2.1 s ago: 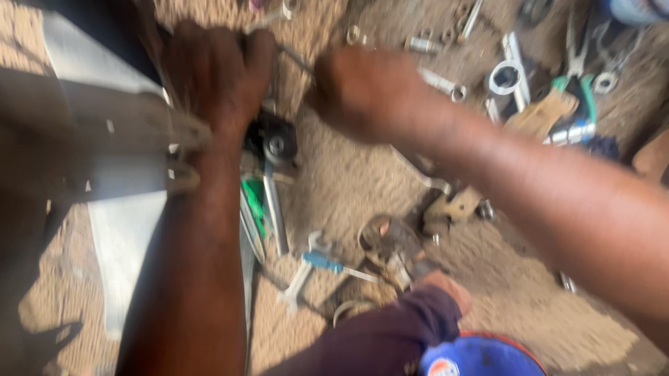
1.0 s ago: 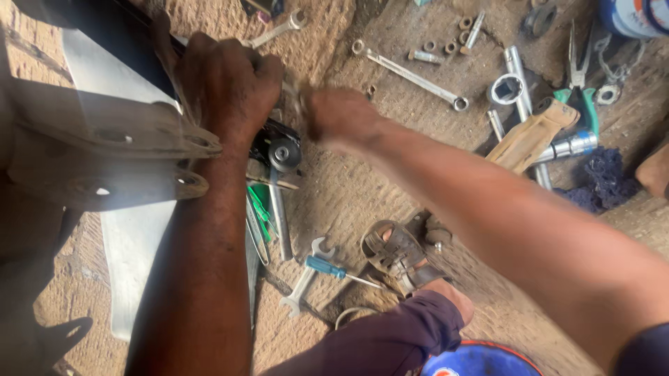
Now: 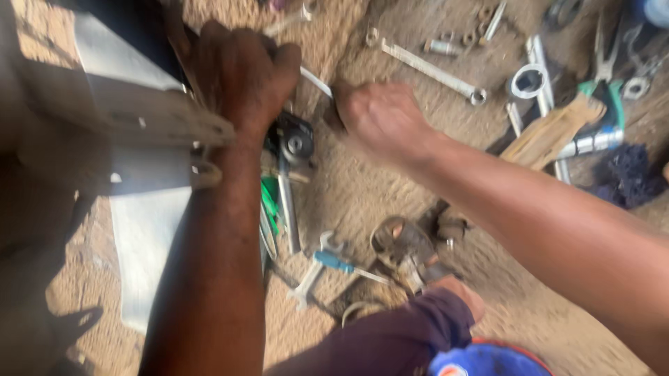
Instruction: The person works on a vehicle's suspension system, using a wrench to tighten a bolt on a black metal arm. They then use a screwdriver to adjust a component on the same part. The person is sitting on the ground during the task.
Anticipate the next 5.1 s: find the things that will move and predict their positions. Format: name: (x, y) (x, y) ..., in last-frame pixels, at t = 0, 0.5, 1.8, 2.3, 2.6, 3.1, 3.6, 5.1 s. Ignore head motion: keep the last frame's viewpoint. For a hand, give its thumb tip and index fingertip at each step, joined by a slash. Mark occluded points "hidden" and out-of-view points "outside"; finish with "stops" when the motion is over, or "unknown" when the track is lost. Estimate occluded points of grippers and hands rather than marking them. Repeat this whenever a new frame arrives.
long silver offset ring wrench: (355, 115) (374, 114) (365, 139) (334, 115) (362, 128) (376, 114) (307, 93) (307, 84)
left hand: (280, 43)/(265, 61) (272, 29)/(265, 53) (286, 45)/(272, 71) (282, 46)/(271, 71) (288, 41)/(272, 66) (283, 45)/(268, 67) (279, 47)/(272, 66) (278, 42)/(272, 62)
right hand: (333, 99)/(346, 103) (335, 97)/(354, 116) (327, 116)/(346, 131) (313, 105)/(321, 114) (332, 107)/(347, 110) (327, 109)/(339, 118) (303, 87)/(291, 62) (302, 82)/(301, 81)

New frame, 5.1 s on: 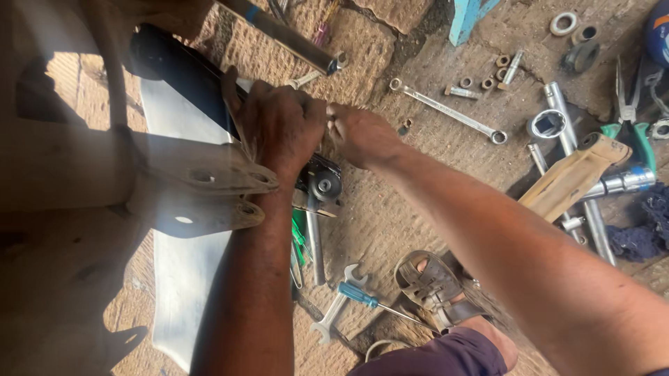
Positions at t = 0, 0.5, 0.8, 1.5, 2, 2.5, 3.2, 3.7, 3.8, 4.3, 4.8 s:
long silver offset ring wrench: (337, 127) (384, 162) (333, 134) (381, 179) (369, 168) (340, 136) (361, 150) (336, 136) (333, 130) (336, 145) (375, 153)
left hand: (312, 94)/(307, 110) (311, 96)/(303, 113) (308, 94)/(303, 114) (315, 96)/(306, 116) (310, 94)/(304, 118) (313, 97)/(306, 115) (321, 98)/(310, 112) (302, 90)/(309, 110) (301, 89)/(311, 108) (305, 94)/(314, 109) (316, 93)/(321, 108)
right hand: (332, 126)/(331, 124) (359, 150)/(370, 145) (328, 133)/(325, 123) (358, 162)/(371, 172) (346, 153)/(355, 161) (333, 132)/(336, 136) (343, 142)/(351, 144) (343, 134)/(335, 123) (341, 134)/(330, 119) (331, 142)/(334, 145) (357, 143)/(367, 150)

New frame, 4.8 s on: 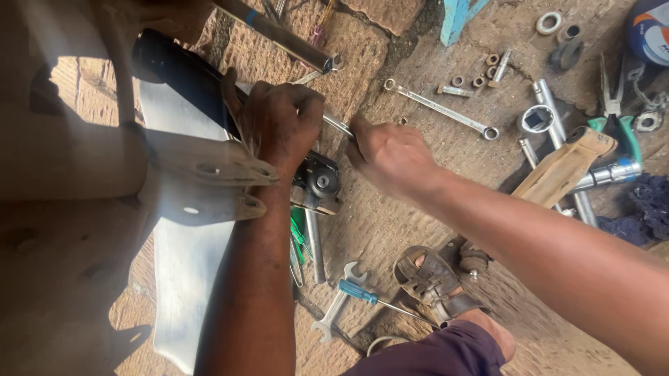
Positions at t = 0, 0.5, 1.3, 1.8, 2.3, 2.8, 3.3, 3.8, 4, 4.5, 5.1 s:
long silver offset ring wrench: (371, 151) (328, 128) (347, 148) (338, 143) (371, 183) (340, 135) (376, 173) (329, 135) (374, 183) (378, 167) (373, 179)
left hand: (312, 94)/(318, 108) (305, 95)/(309, 106) (302, 92)/(306, 96) (318, 105)/(312, 110) (302, 100)/(313, 109) (303, 101)/(317, 109) (309, 92)/(315, 103) (301, 98)/(313, 107) (302, 94)/(314, 105) stops
right hand: (353, 142)/(363, 149) (322, 124)/(318, 112) (341, 155)/(346, 148) (341, 145)/(336, 138) (341, 167)/(352, 180) (344, 139)/(337, 124) (355, 161)/(369, 172) (337, 140)/(328, 125) (351, 169)/(366, 184) (367, 156)/(374, 165) (347, 164)/(361, 176)

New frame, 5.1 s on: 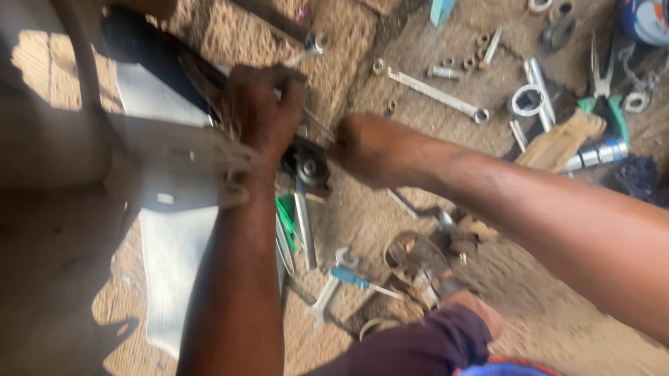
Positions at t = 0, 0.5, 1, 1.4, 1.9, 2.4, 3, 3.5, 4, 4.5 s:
long silver offset ring wrench: (362, 165) (362, 143) (359, 158) (364, 151) (364, 164) (333, 128) (375, 151) (335, 115) (373, 141) (342, 133)
left hand: (295, 78)/(302, 84) (299, 82)/(304, 86) (293, 78)/(303, 87) (298, 80)/(305, 87) (294, 80)/(305, 89) (295, 81)/(305, 83) (297, 74)/(296, 82) (297, 87)/(301, 83) (294, 76)/(301, 83) (276, 67)/(285, 62)
right hand: (336, 151)/(350, 162) (351, 137)/(358, 141) (336, 146)/(344, 153) (349, 143)/(360, 145) (335, 145)/(342, 158) (331, 130)/(331, 132) (345, 138)/(355, 140) (341, 120)/(323, 101) (328, 125)/(355, 138) (339, 141)/(342, 129)

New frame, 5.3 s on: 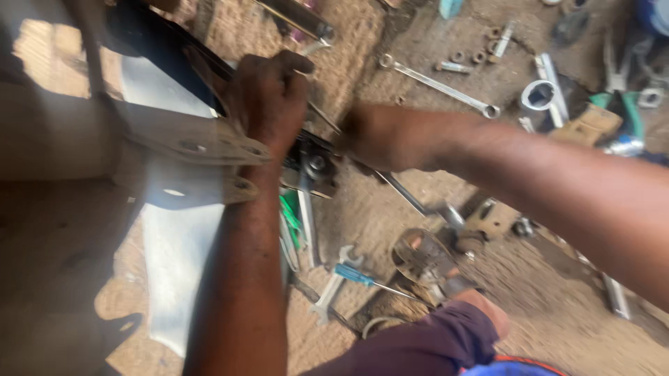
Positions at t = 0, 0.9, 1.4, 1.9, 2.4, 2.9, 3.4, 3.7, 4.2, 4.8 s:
long silver offset ring wrench: (368, 157) (324, 111) (322, 112) (366, 157) (345, 119) (322, 111) (370, 160) (368, 133) (329, 115) (364, 123)
right hand: (343, 146)/(361, 159) (334, 119)/(318, 96) (320, 117)/(314, 88) (330, 139)/(356, 163) (343, 129)/(342, 99) (333, 117)/(313, 95) (331, 135)/(345, 162) (356, 132)/(363, 128) (330, 127)/(331, 129) (362, 131)/(365, 120)

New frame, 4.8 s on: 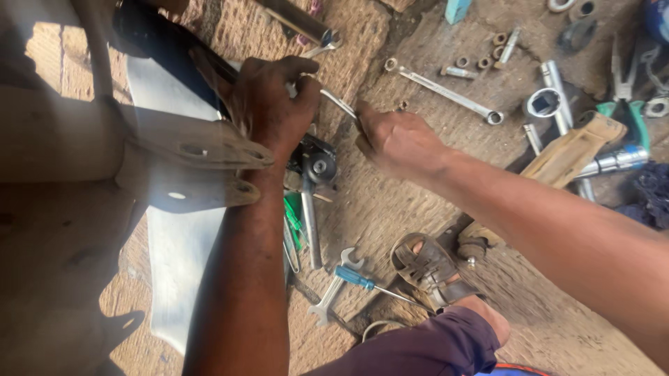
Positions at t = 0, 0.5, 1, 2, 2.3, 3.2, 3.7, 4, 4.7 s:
long silver offset ring wrench: (368, 127) (345, 113) (337, 114) (331, 117) (325, 117) (351, 110) (354, 141) (389, 153) (342, 132)
left hand: (314, 76)/(314, 76) (309, 79)/(313, 93) (300, 78)/(313, 94) (300, 77)/(314, 88) (305, 83)/(317, 91) (305, 77)/(314, 87) (300, 71)/(311, 80) (309, 63)/(314, 71) (292, 72)/(303, 90)
right hand: (366, 135)/(369, 124) (350, 115)/(335, 96) (347, 121)/(321, 87) (338, 123)/(327, 99) (335, 124)/(316, 93) (356, 115)/(346, 99) (342, 147)/(344, 142) (353, 140)/(372, 151) (341, 133)/(340, 135)

